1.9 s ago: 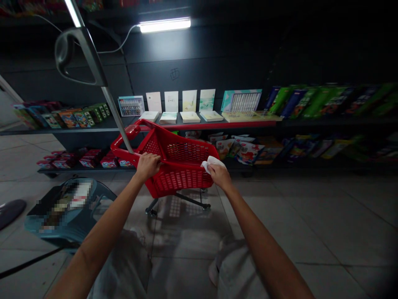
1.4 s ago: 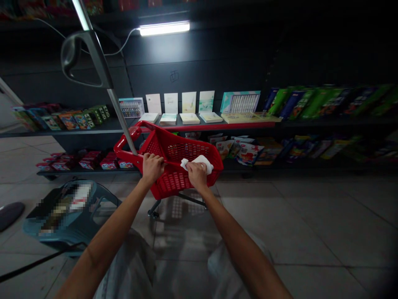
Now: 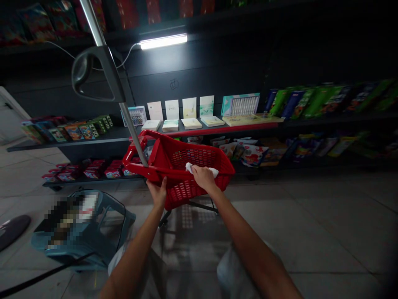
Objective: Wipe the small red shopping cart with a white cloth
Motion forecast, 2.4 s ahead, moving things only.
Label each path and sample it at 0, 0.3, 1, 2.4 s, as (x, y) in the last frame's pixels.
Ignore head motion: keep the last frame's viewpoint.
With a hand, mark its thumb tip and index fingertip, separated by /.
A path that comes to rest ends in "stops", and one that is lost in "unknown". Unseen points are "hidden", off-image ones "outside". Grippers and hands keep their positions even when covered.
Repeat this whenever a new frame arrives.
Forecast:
white cloth: (202, 170) (173, 167) (207, 167) hidden
right hand: (193, 167)/(192, 172) (167, 165)/(171, 174) (209, 164)/(209, 166) unknown

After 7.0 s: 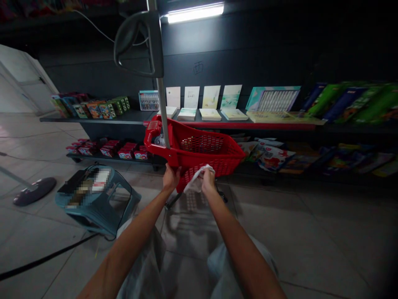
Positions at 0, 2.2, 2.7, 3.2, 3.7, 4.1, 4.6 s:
white cloth: (199, 177) hidden (182, 181) (216, 157) (210, 158) (229, 161) (242, 169)
left hand: (180, 167)/(172, 165) (175, 168)/(171, 166) (175, 169)/(171, 166) (174, 170)/(172, 167) (173, 170)/(169, 167) (170, 169)/(166, 167) (163, 169)/(160, 167)

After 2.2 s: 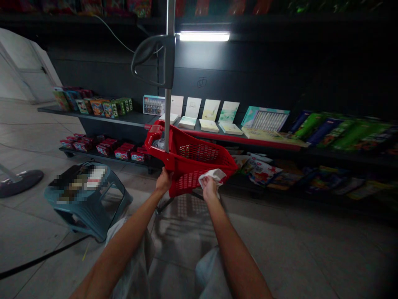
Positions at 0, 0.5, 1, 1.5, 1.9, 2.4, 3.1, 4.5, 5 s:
small red shopping cart: (188, 162) (188, 161) (188, 163) (188, 163) (187, 165) (186, 166) (181, 167) (180, 173) (178, 174)
white cloth: hidden (178, 186) (211, 166) (206, 166) (223, 171) (235, 179) (220, 186) (192, 204) (204, 203)
left hand: (172, 172)/(168, 170) (172, 173)/(168, 170) (171, 174)/(169, 171) (170, 173)/(166, 171) (167, 173)/(163, 170) (160, 172)/(157, 170) (182, 185)/(170, 176) (177, 186)/(165, 172) (170, 184)/(161, 168)

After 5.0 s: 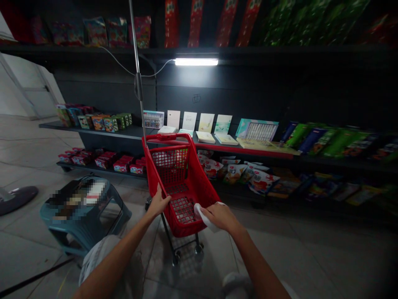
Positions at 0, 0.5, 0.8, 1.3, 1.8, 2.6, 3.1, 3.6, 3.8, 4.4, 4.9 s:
small red shopping cart: (179, 186) (184, 184) (188, 182) (191, 182) (195, 182) stops
white cloth: (206, 216) (196, 214) (197, 217) (197, 215) (184, 214) (186, 211) (183, 208) (200, 212) (195, 213) (192, 211) (201, 205)
left hand: (171, 196)/(162, 181) (172, 189)/(166, 177) (175, 197)/(172, 182) unknown
right hand: (201, 207)/(208, 217) (195, 210)/(192, 208) (195, 213)/(190, 207) (195, 209)/(198, 216) (180, 205)/(183, 212) (190, 218)/(187, 211) (183, 213)/(179, 206) (204, 218)/(203, 213) (195, 218)/(194, 211) (187, 220)/(186, 206) (203, 196)/(202, 203)

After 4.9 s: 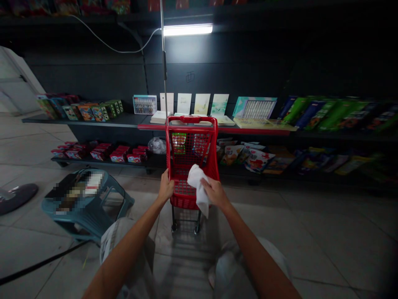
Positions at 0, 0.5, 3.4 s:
white cloth: (199, 186) (182, 197) (170, 196)
right hand: (200, 177)/(199, 185) (180, 194)/(184, 197) (164, 185)/(166, 184)

